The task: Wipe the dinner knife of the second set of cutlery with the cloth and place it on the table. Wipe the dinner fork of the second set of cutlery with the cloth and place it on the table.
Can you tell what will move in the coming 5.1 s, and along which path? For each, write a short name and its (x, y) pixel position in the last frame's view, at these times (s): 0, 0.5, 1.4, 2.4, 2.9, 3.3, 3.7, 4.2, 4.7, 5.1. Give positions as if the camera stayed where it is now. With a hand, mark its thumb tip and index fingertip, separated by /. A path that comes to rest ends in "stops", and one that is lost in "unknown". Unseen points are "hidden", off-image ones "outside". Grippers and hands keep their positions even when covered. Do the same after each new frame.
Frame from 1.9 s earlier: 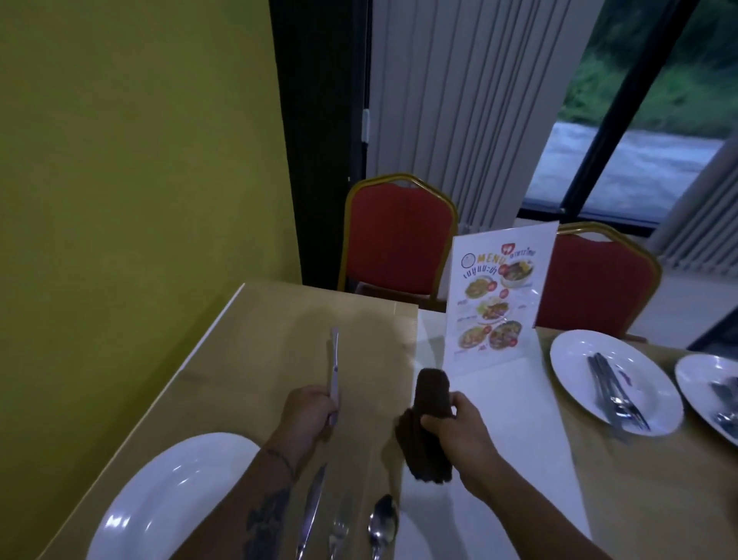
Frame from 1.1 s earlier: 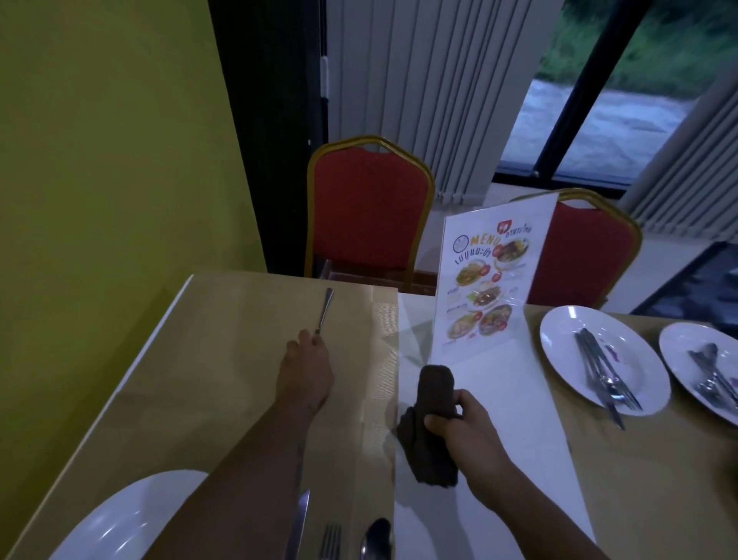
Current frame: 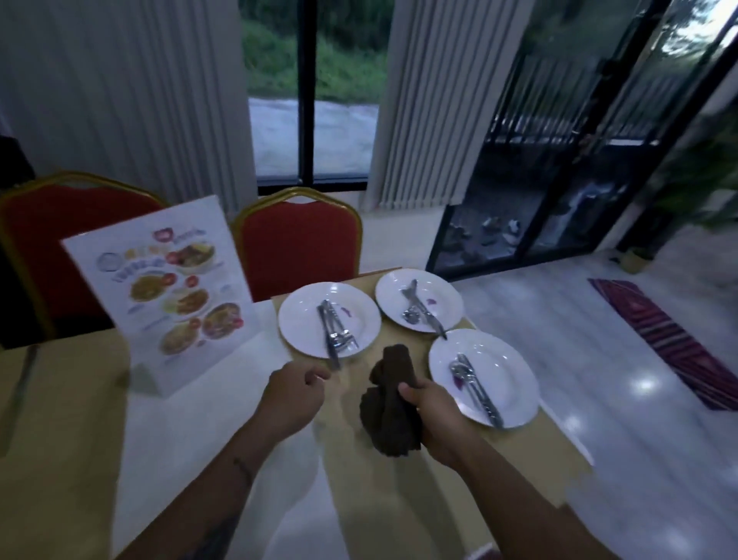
dark brown cloth: (392, 402) (543, 391) (565, 385) (330, 368) (140, 402) (99, 440) (101, 371) (64, 382) (132, 394) (140, 401)
silver dinner fork: (477, 387) (477, 387) (483, 396) (318, 403) (171, 455) (56, 397) (67, 399) (54, 393) (62, 374) (57, 373)
left hand: (315, 378)/(331, 378) (499, 388)/(500, 391) (507, 388)/(501, 380) (312, 435)/(326, 445) (108, 368)/(124, 364) outside (2, 491)/(2, 469) (41, 419)/(54, 424) (56, 413)/(54, 425) (54, 400)/(59, 418)
right hand: (402, 392)/(386, 384) (553, 377)/(542, 367) (565, 378)/(555, 369) (328, 371)/(324, 340) (135, 400)/(128, 371) (84, 445)/(78, 419) (97, 367)/(115, 348) (69, 379)/(64, 360) (134, 397)/(129, 381) (140, 402)/(138, 388)

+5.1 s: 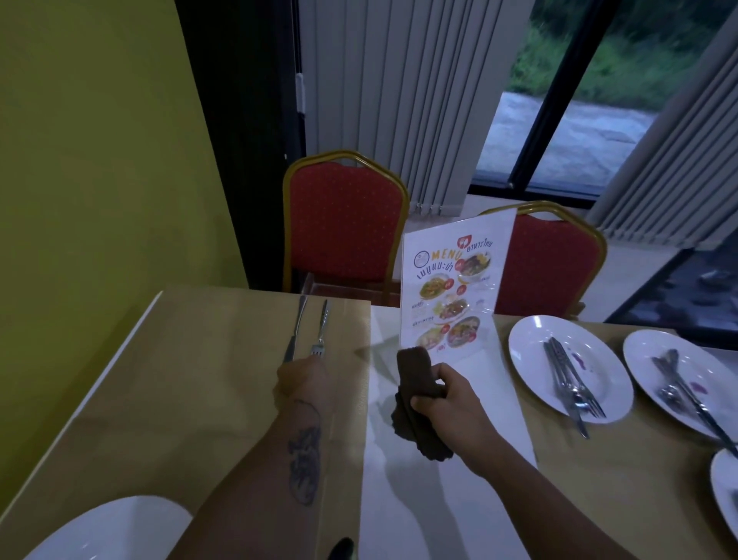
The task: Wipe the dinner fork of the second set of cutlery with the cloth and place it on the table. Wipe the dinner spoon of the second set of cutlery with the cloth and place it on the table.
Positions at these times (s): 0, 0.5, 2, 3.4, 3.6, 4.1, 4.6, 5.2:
dark brown cloth: (419, 402) (465, 419) outside (603, 437) (529, 429) (519, 387) (455, 369) (478, 415)
silver dinner spoon: outside outside outside (592, 481) (520, 468) (465, 386) (363, 387) (350, 342)
left hand: (323, 355)/(321, 371) (355, 372)/(360, 371) outside (567, 383)/(570, 365) (515, 384)/(532, 375) (444, 413)/(448, 393) (352, 427)/(362, 429) (355, 359)/(342, 363)
right hand: (418, 403)/(418, 388) (468, 416)/(466, 407) outside (596, 430)/(596, 409) (521, 421)/(524, 405) (522, 380)/(526, 368) (452, 362)/(458, 345) (482, 407)/(477, 399)

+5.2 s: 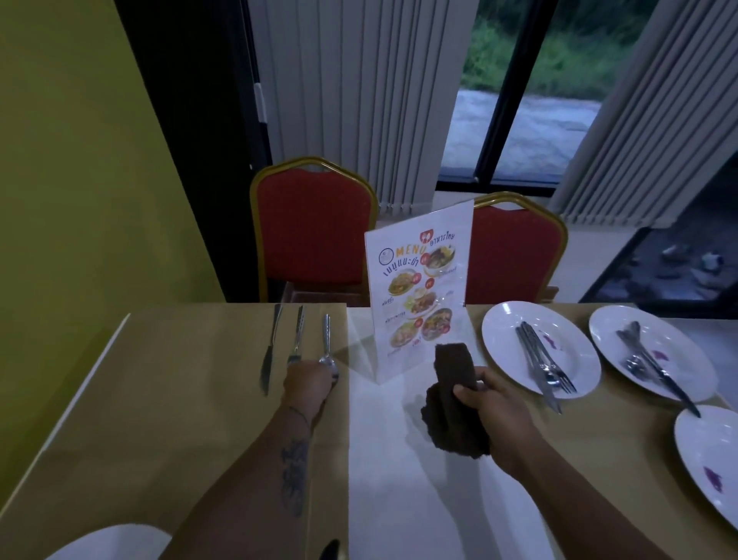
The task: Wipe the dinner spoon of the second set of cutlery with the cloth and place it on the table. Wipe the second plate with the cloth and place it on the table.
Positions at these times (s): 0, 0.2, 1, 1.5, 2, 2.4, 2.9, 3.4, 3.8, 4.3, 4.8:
dark brown cloth: (453, 402) (468, 401) (481, 408) (609, 451) outside outside outside outside (672, 376) (658, 410) (650, 355)
white dinner plate: (712, 465) (712, 465) (712, 465) (712, 465) (712, 465) (730, 485) (731, 484) (705, 418) (636, 457) (519, 359) (587, 402)
left hand: (333, 362)/(321, 367) (337, 357)/(331, 367) (336, 359)/(328, 376) (488, 432)/(495, 429) (728, 486)/outside outside outside outside (664, 500)/(688, 471) (531, 446)/(511, 380) (592, 336)/(617, 323)
right hand: (456, 394)/(451, 387) (469, 394)/(466, 385) (485, 400)/(480, 392) (623, 434)/(612, 427) outside outside outside outside (705, 417)/(675, 357) (653, 408)/(640, 382) (599, 398)/(635, 307)

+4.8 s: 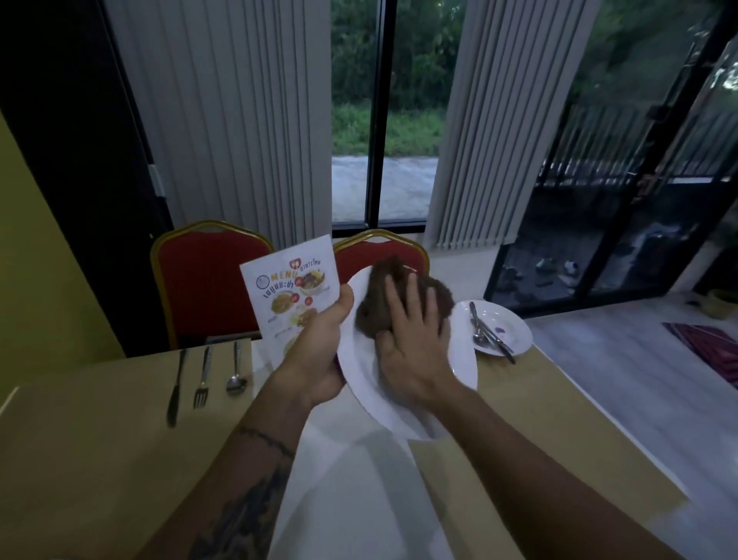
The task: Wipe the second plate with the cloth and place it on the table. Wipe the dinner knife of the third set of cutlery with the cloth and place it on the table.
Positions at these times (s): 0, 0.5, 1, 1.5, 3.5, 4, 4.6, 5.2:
dark brown cloth: (398, 298) (378, 319) (390, 327) (399, 338) (217, 438) (246, 439) (306, 426) (444, 388)
white dinner plate: (407, 352) (388, 350) (365, 339) (348, 291) (93, 441) (94, 424) (94, 402) (94, 402)
left hand: (353, 288)/(369, 281) (349, 296)/(369, 292) (334, 298)/(336, 272) (304, 309)/(294, 277) (62, 487)/(71, 481) unknown
right hand: (377, 329)/(387, 273) (368, 339)/(363, 293) (395, 342)/(400, 299) (391, 330)/(391, 320) (233, 427)/(210, 439) (258, 431)/(244, 441) (325, 417)/(299, 410) (462, 374)/(445, 371)

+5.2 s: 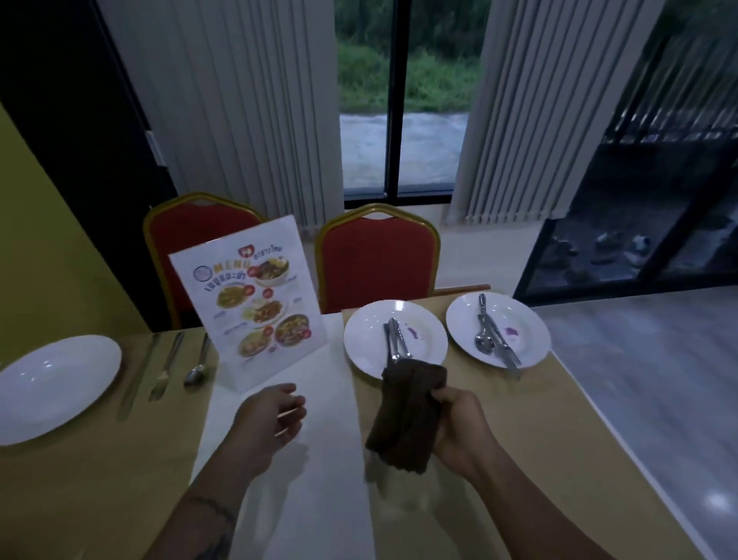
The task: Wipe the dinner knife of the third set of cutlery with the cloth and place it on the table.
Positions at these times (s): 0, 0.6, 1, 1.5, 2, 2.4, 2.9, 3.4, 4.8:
dark brown cloth: (408, 413) (490, 419) (486, 433) (420, 398) (435, 355) (378, 398) (407, 511) (486, 446) (542, 505)
silver dinner knife: (390, 349) (390, 365) (388, 372) (392, 402) (430, 381) (400, 422) (387, 415) (412, 455) (450, 525)
left hand: (292, 401)/(300, 391) (396, 401)/(404, 404) (400, 402)/(406, 401) (406, 411)/(416, 431) (417, 430)/(424, 447) (384, 331)/(377, 342) (297, 376)/(299, 383) (326, 484)/(316, 492) outside
right hand: (431, 400)/(414, 390) (505, 403)/(492, 394) (495, 410)/(486, 399) (415, 377)/(406, 358) (447, 336)/(443, 311) (387, 373)/(375, 347) (404, 470)/(379, 441) (523, 445)/(509, 418) (545, 473)/(535, 456)

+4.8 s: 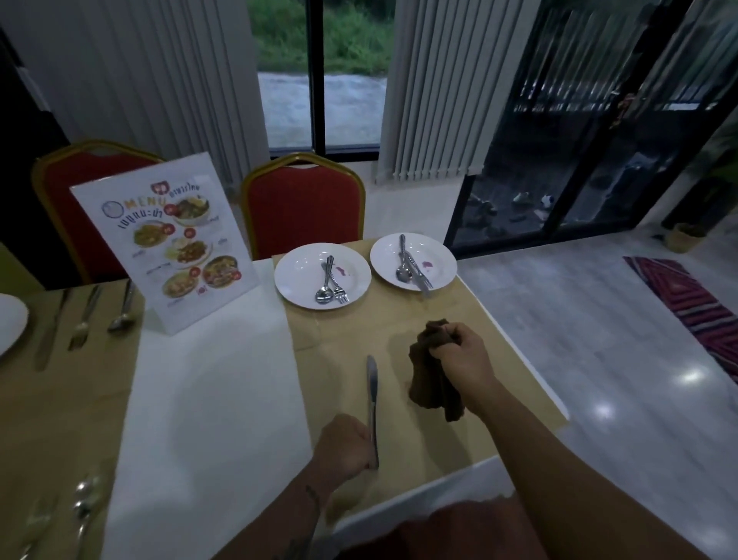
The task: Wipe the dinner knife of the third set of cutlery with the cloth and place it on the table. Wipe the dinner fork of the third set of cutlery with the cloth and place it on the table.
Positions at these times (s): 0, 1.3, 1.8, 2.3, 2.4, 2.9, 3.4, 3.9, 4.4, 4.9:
dark brown cloth: (434, 369) (455, 400) (450, 390) (407, 341) (401, 337) (400, 339) (412, 308) (466, 298) (465, 305) (457, 298)
silver dinner knife: (372, 411) (377, 428) stops
silver dinner fork: (334, 285) (334, 285) (334, 285) (334, 285) (334, 285) (338, 285) (374, 261) (446, 298) (458, 320) (407, 307)
left hand: (368, 454)/(377, 458) (403, 462)/(394, 422) (396, 443)/(389, 409) (329, 305)/(331, 303) (328, 296)/(331, 295) (339, 289)/(344, 282) (378, 261)/(383, 261) (437, 302)/(455, 307) (457, 322)/(451, 316) (402, 307)/(399, 299)
right hand: (436, 347)/(429, 336) (457, 378)/(445, 365) (452, 374)/(441, 359) (416, 318)/(405, 305) (409, 314)/(398, 301) (408, 319)/(401, 307) (427, 296)/(422, 277) (475, 284)/(478, 265) (480, 304)/(488, 282) (473, 288)/(471, 274)

